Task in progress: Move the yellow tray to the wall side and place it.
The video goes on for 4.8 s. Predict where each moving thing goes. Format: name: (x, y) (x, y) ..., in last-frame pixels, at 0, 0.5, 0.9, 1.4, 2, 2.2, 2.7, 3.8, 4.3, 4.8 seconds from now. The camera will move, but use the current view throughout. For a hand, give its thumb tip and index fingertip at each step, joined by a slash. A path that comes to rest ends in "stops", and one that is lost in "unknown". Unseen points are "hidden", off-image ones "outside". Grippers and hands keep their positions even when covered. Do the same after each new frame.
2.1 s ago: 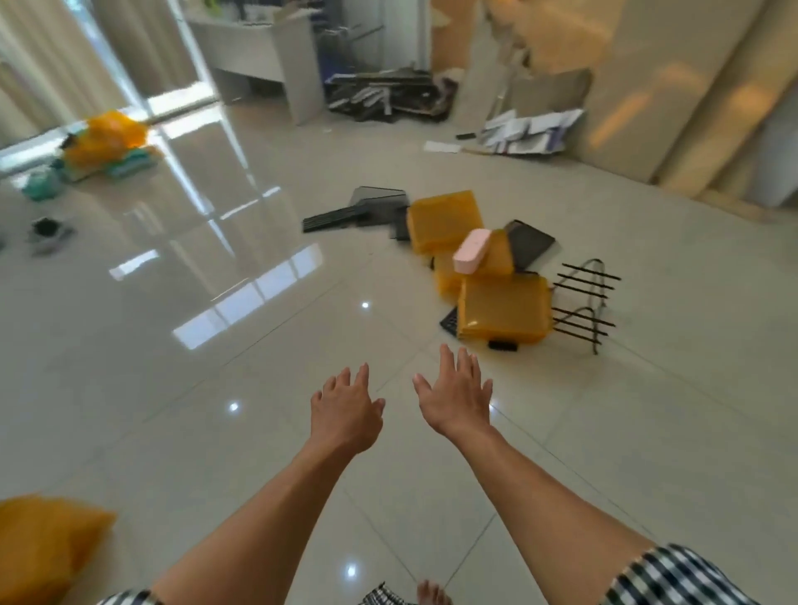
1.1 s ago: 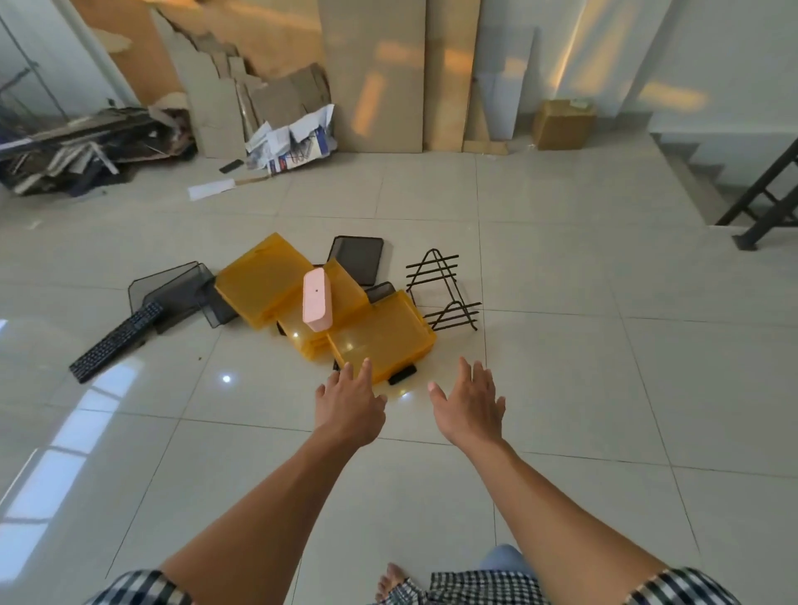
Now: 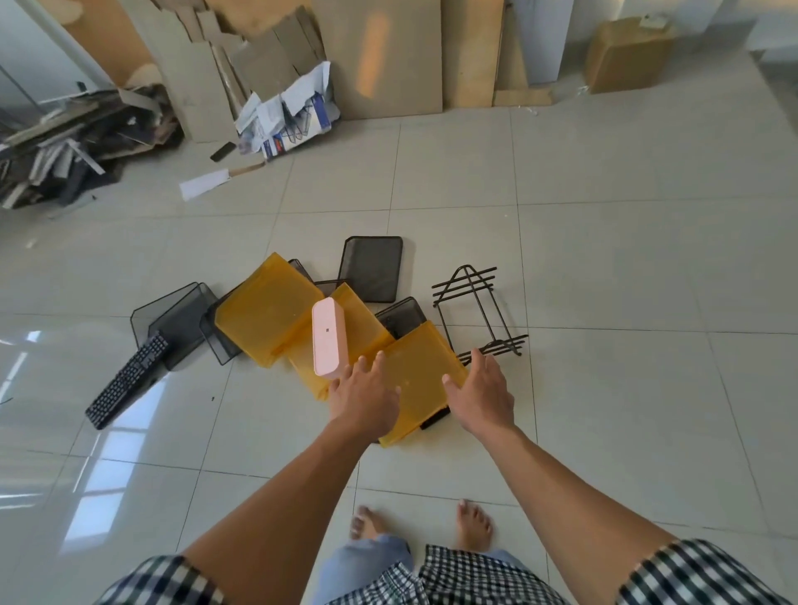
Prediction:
yellow plastic tiered tray: (415, 378) (415, 378) (415, 378) (413, 383) (405, 394) (407, 391) (423, 360) (424, 444) outside outside
left hand: (400, 382)/(379, 347) (374, 338)/(369, 310) (369, 348)/(372, 331) (381, 365)/(381, 350) (370, 366)/(372, 365) (365, 362)/(365, 360) (361, 329)/(358, 327) (395, 335)/(411, 331) outside outside
right hand: (445, 372)/(476, 347) (438, 360)/(472, 353) (412, 387)/(441, 391) (422, 416)/(437, 425) (426, 437)/(422, 428) (428, 442)/(421, 435) (463, 409)/(469, 407) (402, 574)/(423, 571) outside outside

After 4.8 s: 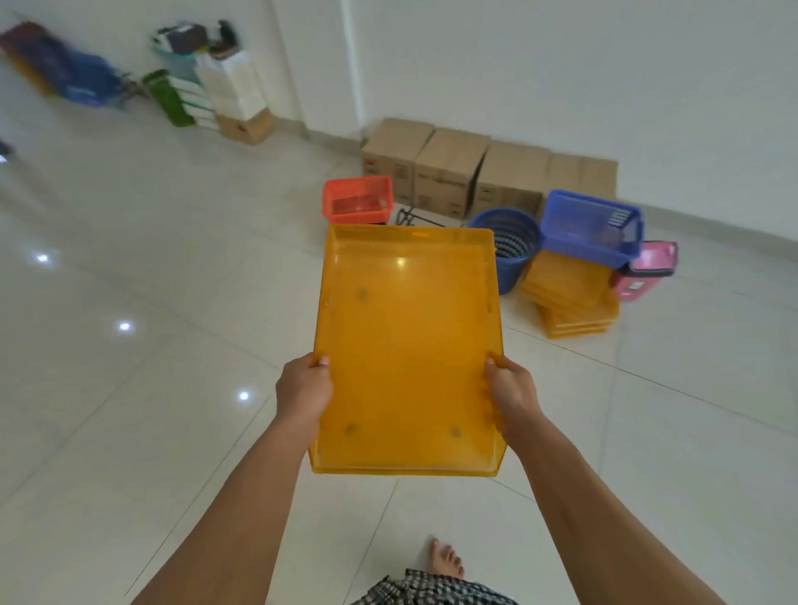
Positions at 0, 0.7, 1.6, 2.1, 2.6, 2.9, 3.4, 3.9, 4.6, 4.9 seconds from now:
yellow plastic tiered tray: (408, 351) (466, 281) (428, 197) (468, 177) (483, 172) (487, 189) (486, 200) (492, 199) (487, 202) (461, 214)
left hand: (319, 351)/(326, 364) (401, 261)/(405, 270) (383, 177)/(382, 189) (428, 165)/(425, 176) (445, 174)/(450, 171) (457, 196)/(459, 200) (464, 215)/(461, 220) (466, 220)/(472, 217) (454, 218)/(457, 219) (426, 229)/(429, 232)
right hand: (493, 360)/(495, 360) (532, 305)/(531, 312) (474, 214)/(476, 221) (507, 189)/(507, 193) (520, 184)/(516, 188) (521, 195)/(527, 198) (513, 209)/(530, 206) (517, 208)/(540, 202) (520, 214)/(529, 211) (498, 226)/(503, 224)

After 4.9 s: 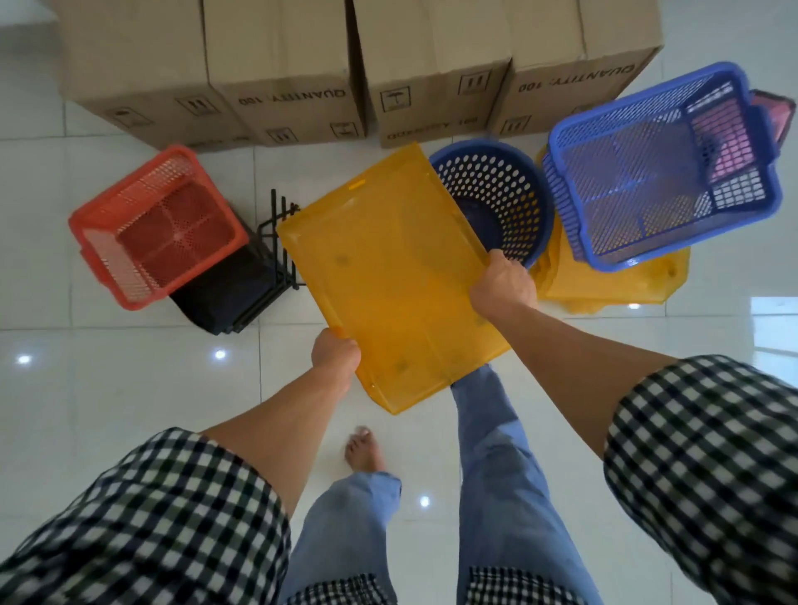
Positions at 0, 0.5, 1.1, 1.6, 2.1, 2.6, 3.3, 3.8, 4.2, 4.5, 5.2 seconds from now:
yellow plastic tiered tray: (400, 278) (347, 370) (382, 361) (386, 366) (393, 382) (393, 382) hidden hidden hidden hidden hidden
left hand: (346, 345)/(354, 340) (312, 423)/(314, 421) (372, 415)/(375, 409) (379, 408)/(380, 404) (399, 513)/(386, 455) outside outside outside outside outside outside
right hand: (490, 285)/(492, 261) (408, 386)/(425, 353) (426, 361)/(438, 334) (429, 386)/(444, 346) (451, 539)/(509, 488) outside outside outside outside outside outside

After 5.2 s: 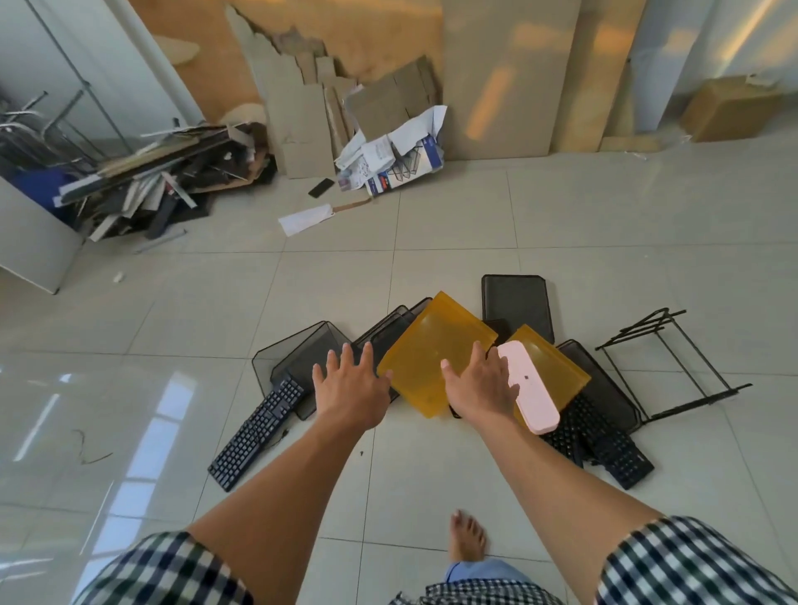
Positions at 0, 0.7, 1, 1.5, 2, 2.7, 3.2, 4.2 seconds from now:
yellow plastic tiered tray: (436, 352) (436, 352) (436, 352) (441, 349) (433, 351) (430, 308) (507, 274) (550, 563)
left hand: (386, 366)/(364, 337) (400, 287)/(393, 274) (406, 302)/(402, 290) (416, 339)/(410, 324) (397, 334)/(400, 335) (383, 303)/(377, 307) (445, 243)/(444, 240) (535, 433)/(554, 428)
right hand: (443, 357)/(479, 340) (454, 312)/(487, 312) (448, 324)/(473, 332) (456, 350)/(477, 359) (455, 358)/(471, 362) (480, 314)/(475, 310) (562, 310)/(545, 308) outside

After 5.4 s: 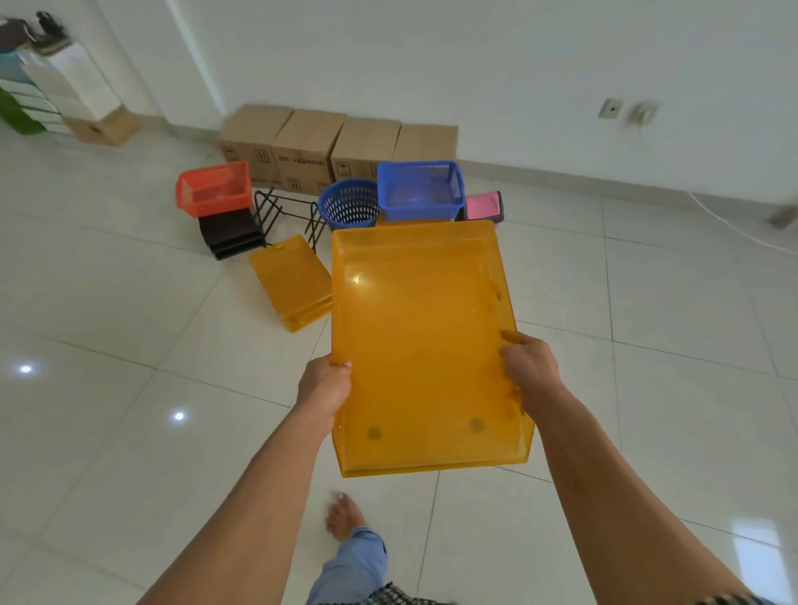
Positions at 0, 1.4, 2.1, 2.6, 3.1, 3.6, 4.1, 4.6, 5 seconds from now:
yellow plastic tiered tray: (426, 347) (205, 212) (138, 203) (156, 201) (162, 240) (195, 280) (213, 284) stops
left hand: (346, 360)/(344, 360) (139, 228)/(141, 240) (69, 212)/(73, 223) (100, 213)/(101, 223) (121, 259)/(122, 270) (166, 299)/(169, 304) (192, 306)/(194, 310) (195, 309)/(196, 309) (194, 300)/(195, 306)
right hand: (512, 349)/(509, 336) (260, 184)/(259, 185) (190, 188)/(191, 186) (200, 188)/(208, 187) (198, 224)/(202, 223) (217, 271)/(230, 264) (231, 274)/(243, 261) (231, 279)/(241, 258) (232, 282)/(242, 259)

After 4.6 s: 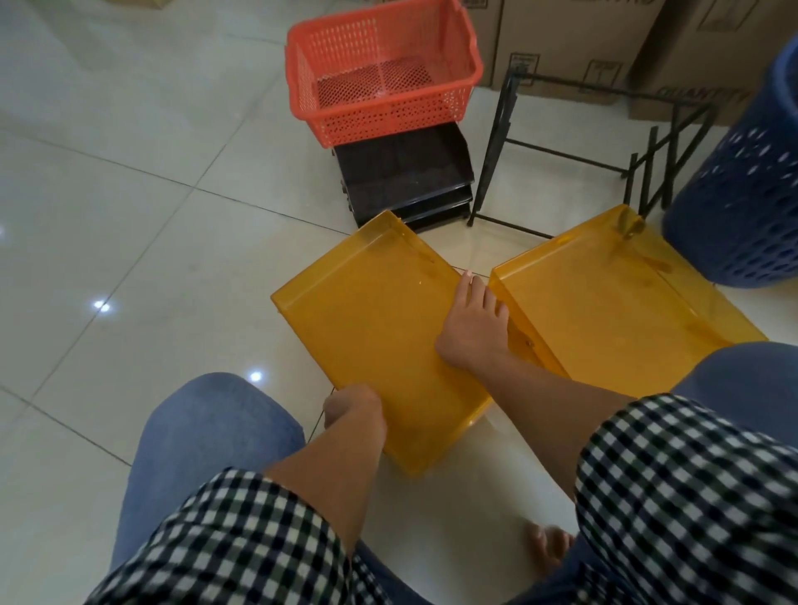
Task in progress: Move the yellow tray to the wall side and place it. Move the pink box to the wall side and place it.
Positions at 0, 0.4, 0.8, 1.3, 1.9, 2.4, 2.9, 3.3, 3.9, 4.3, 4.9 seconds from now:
yellow plastic tiered tray: (397, 337) (397, 338) (375, 326) (375, 326) (375, 326) (375, 326) hidden hidden hidden hidden hidden
left hand: (354, 412)/(352, 401) (352, 386)/(349, 394) (354, 332)/(313, 331) unknown
right hand: (443, 328)/(470, 270) (440, 335)/(470, 273) (447, 327)/(468, 239) unknown

